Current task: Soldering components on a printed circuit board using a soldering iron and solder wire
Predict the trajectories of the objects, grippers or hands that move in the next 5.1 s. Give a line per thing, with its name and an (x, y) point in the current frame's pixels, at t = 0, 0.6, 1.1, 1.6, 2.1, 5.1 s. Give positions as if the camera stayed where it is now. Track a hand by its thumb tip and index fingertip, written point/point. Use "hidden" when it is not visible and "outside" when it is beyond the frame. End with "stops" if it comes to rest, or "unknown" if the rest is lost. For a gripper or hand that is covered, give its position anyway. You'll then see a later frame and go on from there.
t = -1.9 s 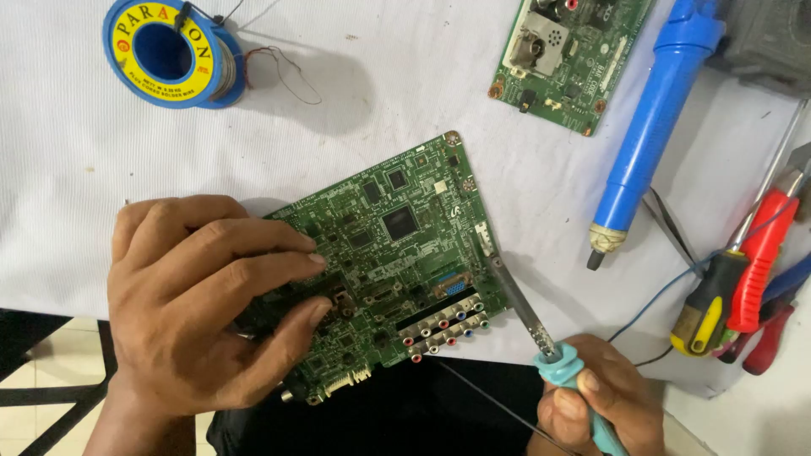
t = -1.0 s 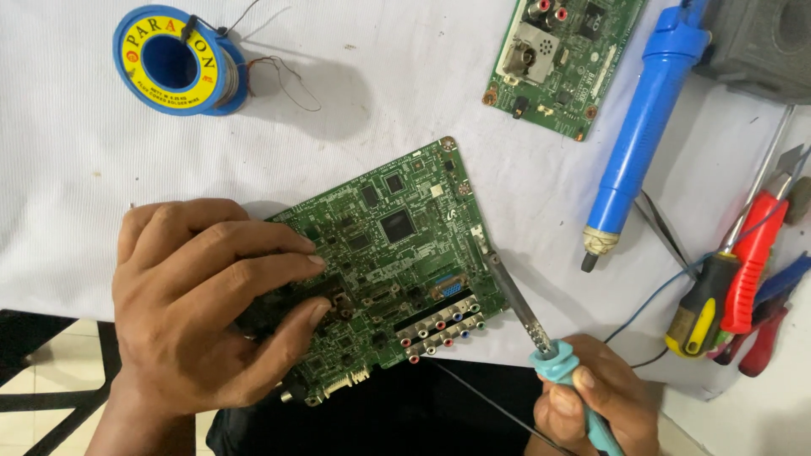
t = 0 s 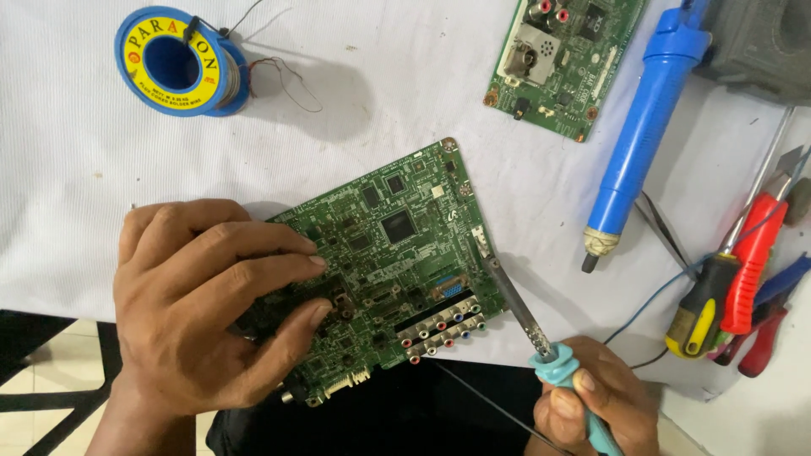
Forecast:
soldering iron with light blue handle: (554, 364) (604, 375) outside outside outside hidden
left hand: (327, 291)/(315, 273) (335, 305)/(323, 279) (344, 359)/(335, 316) outside outside outside
right hand: (576, 396)/(581, 372) (630, 417)/(633, 384) outside outside outside (644, 417)/(605, 419)

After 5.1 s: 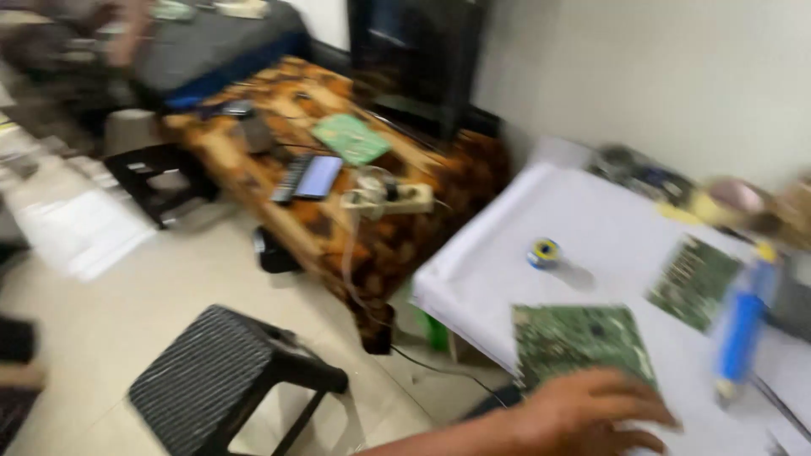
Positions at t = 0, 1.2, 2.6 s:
left hand: (658, 429)/(677, 420) (694, 437)/(672, 420) (674, 430)/(712, 434)

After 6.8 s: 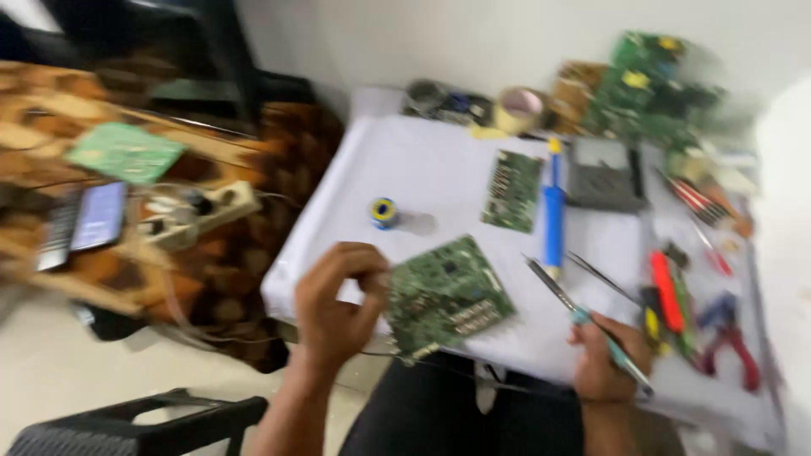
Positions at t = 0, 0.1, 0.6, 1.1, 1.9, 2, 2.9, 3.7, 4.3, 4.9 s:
soldering iron with light blue handle: (580, 315) (585, 316) (589, 329) (599, 342) (542, 322) (542, 323) (540, 326) stops
left hand: (380, 279)/(393, 272) (376, 263)/(388, 264) (381, 250)/(386, 259) (361, 237)/(374, 248) (390, 249)/(381, 263) stops
right hand: (594, 330)/(586, 327) (595, 330)/(602, 323) (604, 342)/(607, 334) (605, 353)/(617, 351) (552, 329)/(555, 321) (552, 329)/(556, 323) (551, 332)/(554, 325) stops

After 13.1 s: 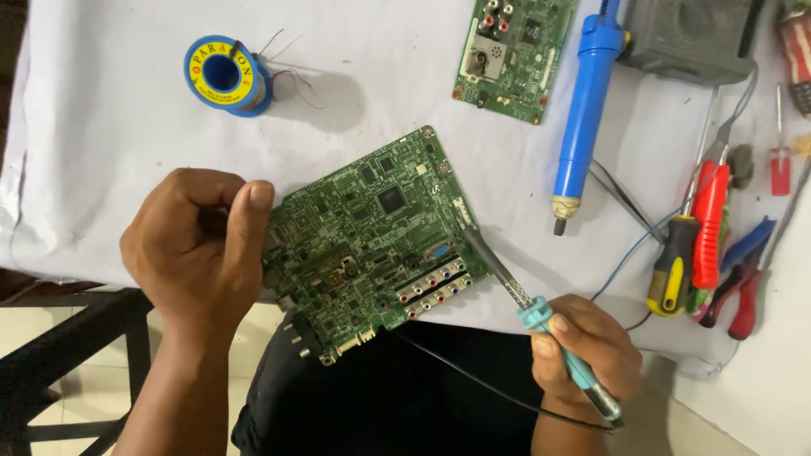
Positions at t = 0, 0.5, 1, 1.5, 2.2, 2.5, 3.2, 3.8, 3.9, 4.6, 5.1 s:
soldering iron with light blue handle: (535, 314) (646, 384) (573, 329) (547, 330) (543, 325) stops
left hand: (255, 179)/(244, 213) (265, 190)/(242, 218) (270, 194)/(242, 217) (293, 182)/(261, 213) (287, 183)/(254, 206) stops
right hand: (550, 337)/(560, 320) (652, 409)/(665, 389) (582, 355)/(600, 344) (559, 349)/(575, 338) (559, 349)/(566, 327) (558, 353)/(567, 328) (555, 352)/(564, 325) (558, 354)/(566, 333) (559, 352)/(567, 333) stops

